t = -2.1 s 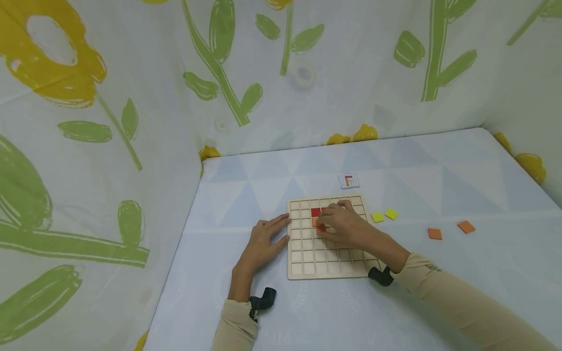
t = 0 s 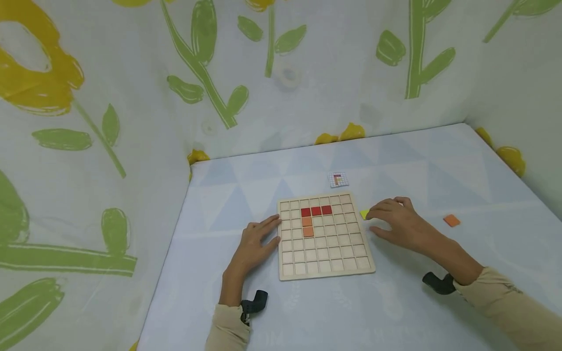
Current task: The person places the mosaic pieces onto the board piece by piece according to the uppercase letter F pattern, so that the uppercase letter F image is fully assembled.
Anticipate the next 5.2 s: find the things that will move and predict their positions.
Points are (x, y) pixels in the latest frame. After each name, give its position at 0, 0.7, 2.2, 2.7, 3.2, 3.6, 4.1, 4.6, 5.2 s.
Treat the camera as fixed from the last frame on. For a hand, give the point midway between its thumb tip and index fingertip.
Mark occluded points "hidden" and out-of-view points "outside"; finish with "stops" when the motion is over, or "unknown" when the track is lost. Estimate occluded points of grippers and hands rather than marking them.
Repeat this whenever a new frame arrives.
orange square tile: (420, 229) (420, 229) (401, 226) (379, 223) (357, 227) (337, 231) (319, 237) (312, 240) (311, 242)
right hand: (369, 226) (407, 227) (402, 231) (380, 228) (358, 231) (337, 236) (317, 242) (310, 245) (307, 244)

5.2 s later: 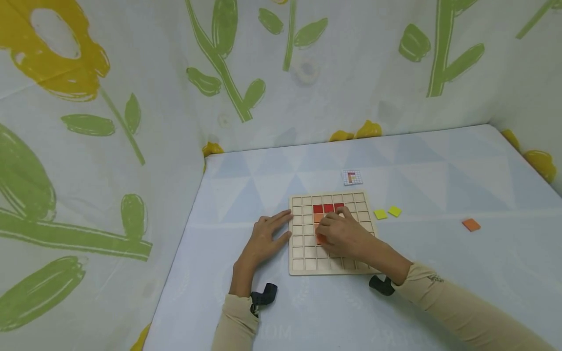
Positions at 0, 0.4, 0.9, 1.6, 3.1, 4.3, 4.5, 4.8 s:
orange square tile: (472, 224) (472, 224) (472, 224) (472, 224) (473, 225) (418, 228) (406, 230) (389, 232)
right hand: (318, 241) (325, 240) (327, 242) (383, 226) (467, 225) (420, 233) (407, 235) (390, 237)

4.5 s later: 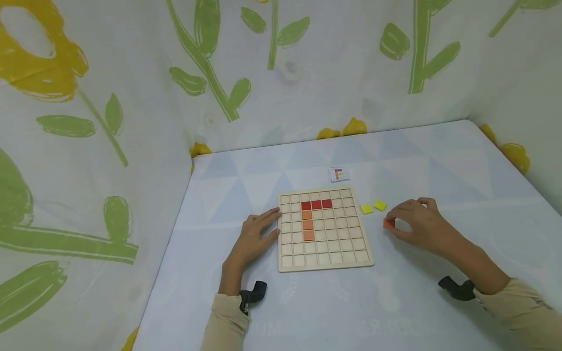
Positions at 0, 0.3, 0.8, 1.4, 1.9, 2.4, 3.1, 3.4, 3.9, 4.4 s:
orange square tile: (389, 223) (373, 226) (348, 233) (324, 239) (312, 244) stops
right hand: (390, 228) (374, 231) (348, 237) (322, 243) (309, 246) (310, 246) (347, 218) (358, 214) (367, 210) (368, 211)

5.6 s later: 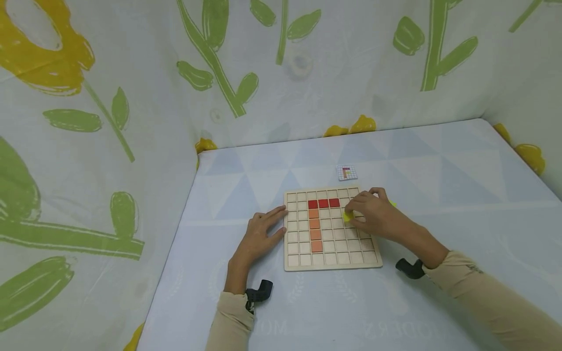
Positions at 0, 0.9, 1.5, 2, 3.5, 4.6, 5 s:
yellow square tile: (348, 217) (328, 222) stops
yellow square tile: (393, 205) (393, 205) (393, 205) (393, 205) (389, 205) (378, 207) (368, 210)
right hand: (347, 219) (327, 225) (326, 224) (329, 223) (390, 209) (379, 211) (369, 212)

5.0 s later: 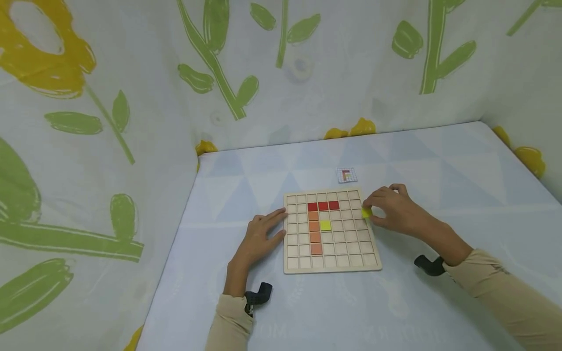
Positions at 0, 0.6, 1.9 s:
yellow square tile: (366, 213) (351, 215) (336, 224)
right hand: (368, 215) (352, 218) (336, 226)

